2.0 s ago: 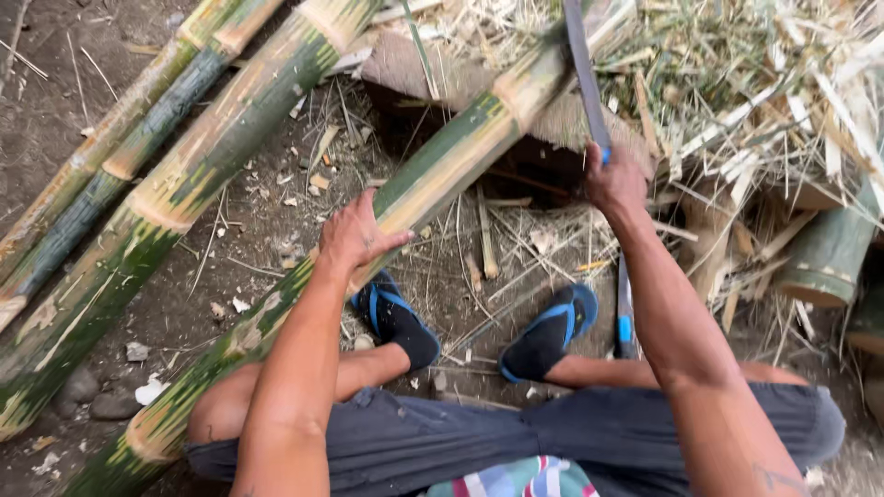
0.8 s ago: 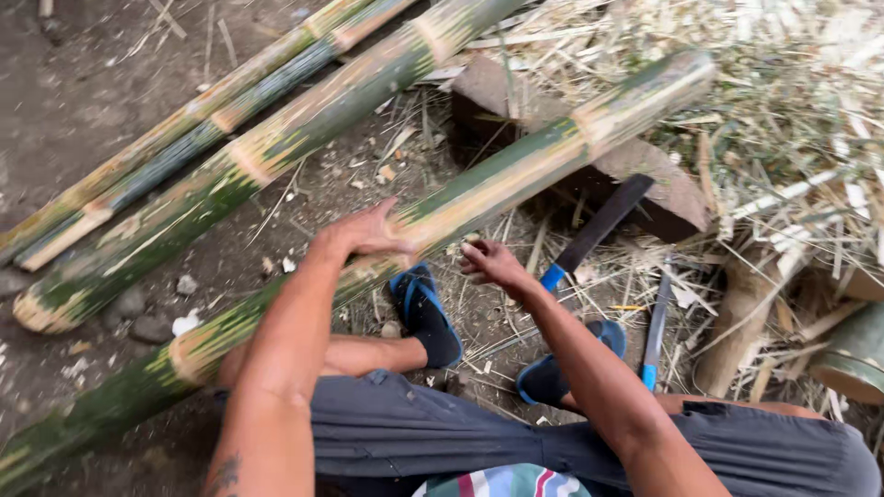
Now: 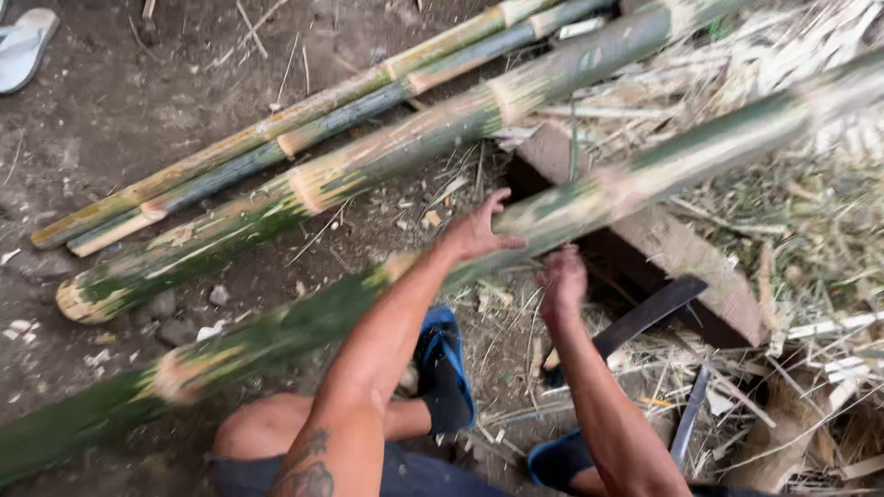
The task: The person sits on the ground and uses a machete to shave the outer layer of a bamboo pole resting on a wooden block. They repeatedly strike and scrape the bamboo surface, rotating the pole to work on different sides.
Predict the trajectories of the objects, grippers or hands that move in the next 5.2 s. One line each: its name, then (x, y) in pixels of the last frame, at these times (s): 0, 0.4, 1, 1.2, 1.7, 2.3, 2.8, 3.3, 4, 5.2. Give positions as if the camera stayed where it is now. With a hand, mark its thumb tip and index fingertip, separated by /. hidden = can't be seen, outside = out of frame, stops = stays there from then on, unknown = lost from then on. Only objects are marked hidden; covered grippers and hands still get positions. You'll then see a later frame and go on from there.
partly shaved bamboo pole: (449, 260) (427, 252) (456, 237) (473, 230) (520, 190) (488, 144) (607, 48) stops
left hand: (525, 247)/(502, 191) (417, 281)/(395, 235) (422, 275)/(406, 224) (424, 262)/(404, 235) (428, 289)/(411, 243) (407, 232)/(398, 157) (443, 243)/(426, 206) (578, 350)/(573, 311) outside outside/(776, 485)
right hand: (558, 247)/(559, 257) (478, 234)/(498, 234) (476, 237)/(506, 233) (482, 223)/(522, 223) (465, 257)/(452, 259) (506, 150)/(491, 156) (591, 231)/(573, 229) (706, 367)/(681, 356) outside/(781, 483) outside

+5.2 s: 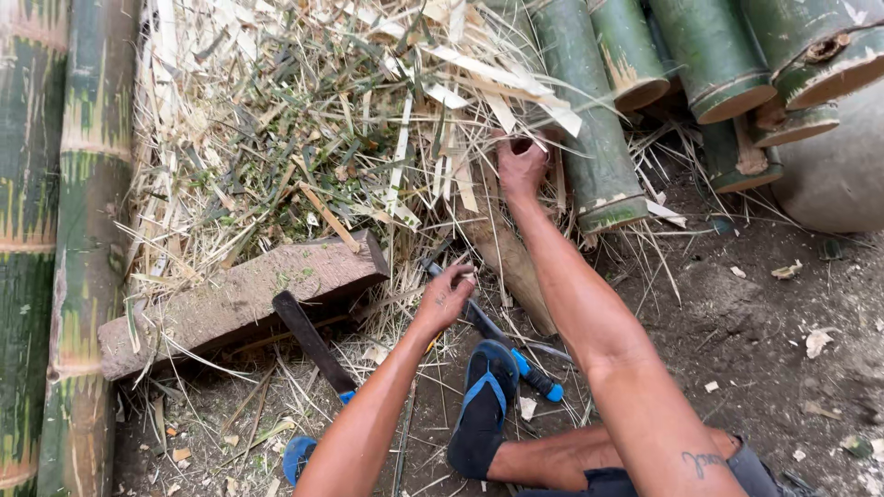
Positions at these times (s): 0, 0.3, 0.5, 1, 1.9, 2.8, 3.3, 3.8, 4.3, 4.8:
green bamboo pole: (508, 55) (535, 52) (549, 81) (526, 214) (248, 353) (115, 397) (60, 438) (106, 383) outside outside
left hand: (471, 280)/(471, 267) (472, 288)/(472, 276) (484, 269)/(485, 259) (460, 263)/(571, 233) (157, 464)/(271, 394) outside outside outside outside outside
right hand: (506, 129)/(523, 130) (531, 113)/(538, 120) (556, 146)/(557, 166) (859, 389)/(749, 405) (337, 322)/(318, 315) (237, 307)/(236, 290) (243, 327)/(231, 335) (247, 302)/(220, 306) (133, 343)/(93, 324) outside

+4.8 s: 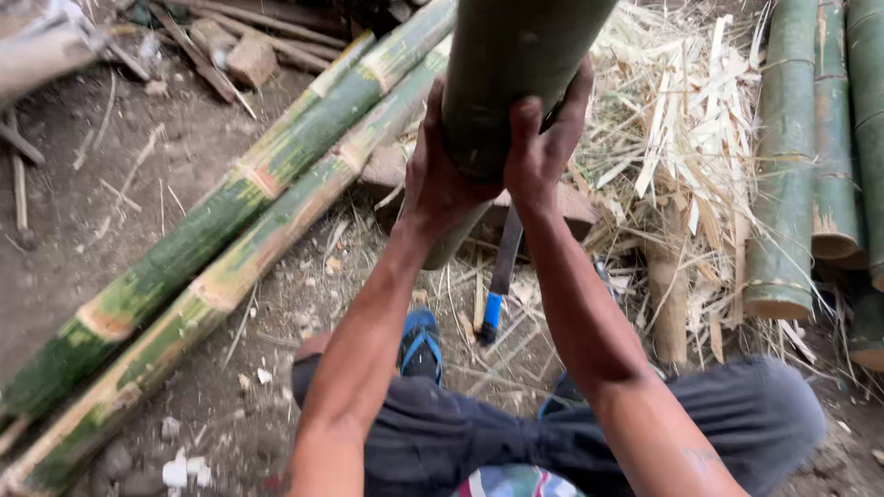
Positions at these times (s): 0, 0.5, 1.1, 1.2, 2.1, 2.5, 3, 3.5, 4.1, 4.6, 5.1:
machete with blue handle: (503, 262) (503, 262) (508, 257) (516, 239) (523, 116) (520, 126) (522, 126) (528, 134) (572, 117) (546, 201) (542, 224)
green bamboo pole: (504, 76) (498, 52) (446, 48) (455, 61) (439, 64) (446, 59) (448, 52) (449, 50) (451, 48) (495, 50) (503, 28)
left hand: (508, 182)/(424, 93) (527, 97)/outside (477, 110)/(409, 36) (478, 109)/(419, 38) (455, 72)/(379, 23) (463, 73)/(386, 23) (471, 67)/(384, 22) (479, 60)/(385, 22) (479, 61)/(389, 27) (502, 119)/(448, 38) (536, 42)/outside
right hand: (526, 122)/(564, 58) (529, 35)/outside (496, 272)/(502, 269) (511, 261)/(512, 258) (525, 194)/(533, 191) (524, 195)/(528, 197) (527, 203)/(535, 202) (525, 198)/(535, 199) (528, 195)/(535, 194) (534, 247)/(546, 234) (540, 273)/(551, 259)

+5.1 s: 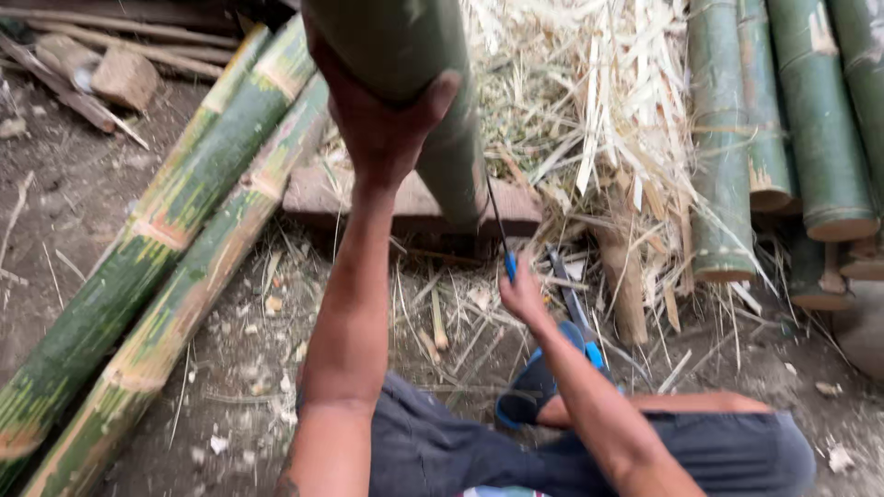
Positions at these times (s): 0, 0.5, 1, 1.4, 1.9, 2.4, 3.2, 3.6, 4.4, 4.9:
machete with blue handle: (500, 232) (485, 175) (499, 212) (495, 205) (486, 210) (487, 193) (492, 204) (498, 195) (503, 211) (497, 222)
green bamboo pole: (412, 69) (414, 85) (410, 85) (412, 89) (407, 91) (406, 86) (391, 94) (398, 100) (397, 77) (424, 60)
left hand: (454, 85)/(318, 15) (463, 140)/(344, 83) (467, 139)/(344, 80) (470, 128)/(341, 81) (470, 130)/(342, 85) (440, 144)/(343, 74) (435, 167)/(336, 93) (428, 178)/(347, 92) (436, 131)/(330, 48) (425, 121)/(371, 17)
right hand: (505, 282)/(514, 265) (501, 270)/(494, 274) (505, 247)/(501, 274) (487, 252)/(482, 273) (489, 265)/(479, 279) (502, 263)/(498, 278) (508, 257)/(506, 276) (523, 250)/(520, 272) (516, 255)/(515, 283) (504, 259)/(494, 280)

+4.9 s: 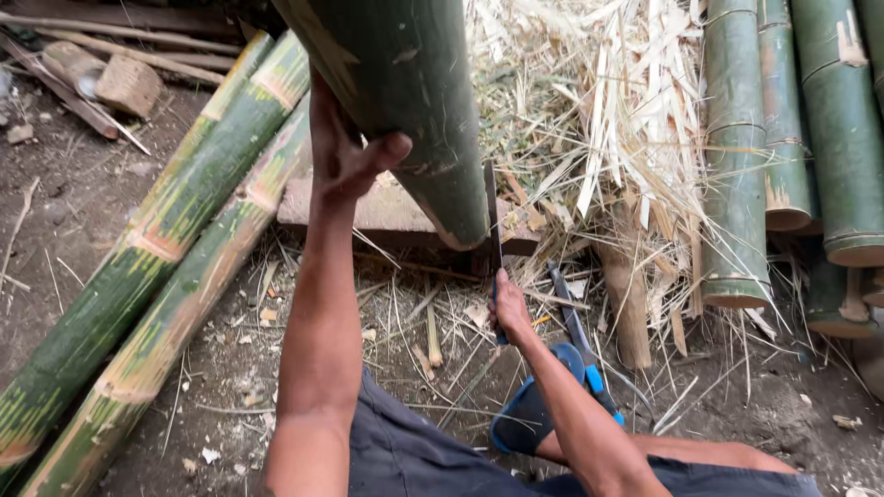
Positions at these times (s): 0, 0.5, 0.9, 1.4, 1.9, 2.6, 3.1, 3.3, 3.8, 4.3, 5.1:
machete with blue handle: (495, 235) (488, 208) (499, 224) (488, 215) (497, 227) (502, 225) (490, 194) (496, 222) (488, 199) stops
green bamboo pole: (407, 83) (374, 90) (364, 93) (363, 97) (393, 98) (384, 68) (390, 89) (397, 90) (392, 93) (398, 91) (364, 79)
left hand: (407, 150)/(353, 36) (391, 123)/(290, 59) (403, 130)/(288, 73) (387, 143)/(288, 76) (401, 137)/(328, 50) (430, 135)/(312, 52) (449, 132)/(315, 74) (454, 131)/(334, 77) (453, 123)/(329, 85) (440, 128)/(333, 67) (400, 145)/(316, 71)
right hand: (502, 273)/(491, 293) (499, 267)/(495, 284) (510, 260)/(505, 288) (503, 272)/(497, 302) (510, 265)/(505, 288) (494, 273)/(499, 283) (494, 263)/(483, 274) (500, 258)/(492, 284) (486, 269)/(484, 275) (497, 263)/(486, 284) (510, 258)/(504, 284)

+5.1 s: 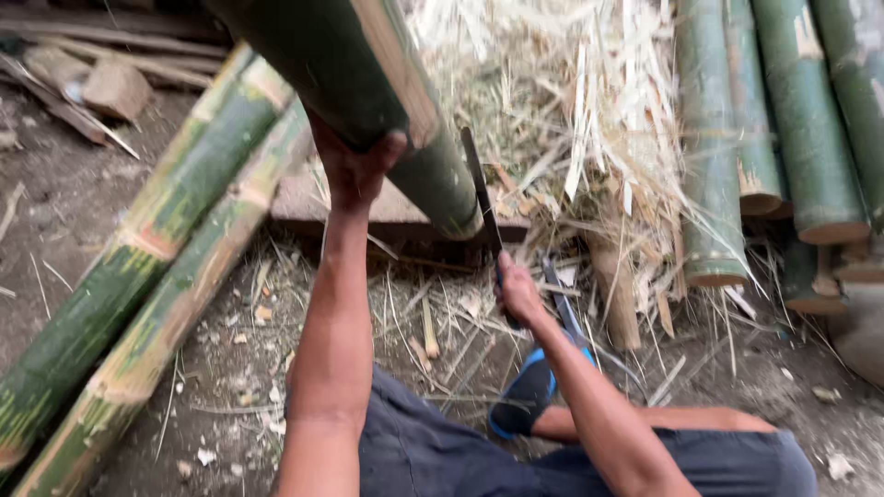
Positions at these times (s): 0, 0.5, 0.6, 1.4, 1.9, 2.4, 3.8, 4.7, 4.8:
machete with blue handle: (483, 200) (490, 222) (497, 231) (490, 220) (485, 199) (482, 203) (479, 195) (490, 203) (498, 227)
green bamboo pole: (366, 83) (383, 89) (387, 88) (419, 93) (400, 92) (389, 102) (379, 96) (392, 89) (386, 89)
left hand: (400, 144)/(319, 77) (412, 152)/(334, 82) (418, 150)/(336, 65) (479, 151)/(361, 91) (464, 129)/(336, 91) (439, 155)/(330, 95) (421, 142)/(328, 71) (415, 161)/(369, 82) (411, 158)/(364, 77)
right hand: (505, 260)/(500, 285) (509, 261)/(507, 287) (511, 262)/(508, 294) (498, 267)/(490, 292) (495, 264)/(489, 290) (502, 267)/(496, 295) (491, 273)/(490, 291) (515, 255)/(502, 282) (513, 263)/(506, 293)

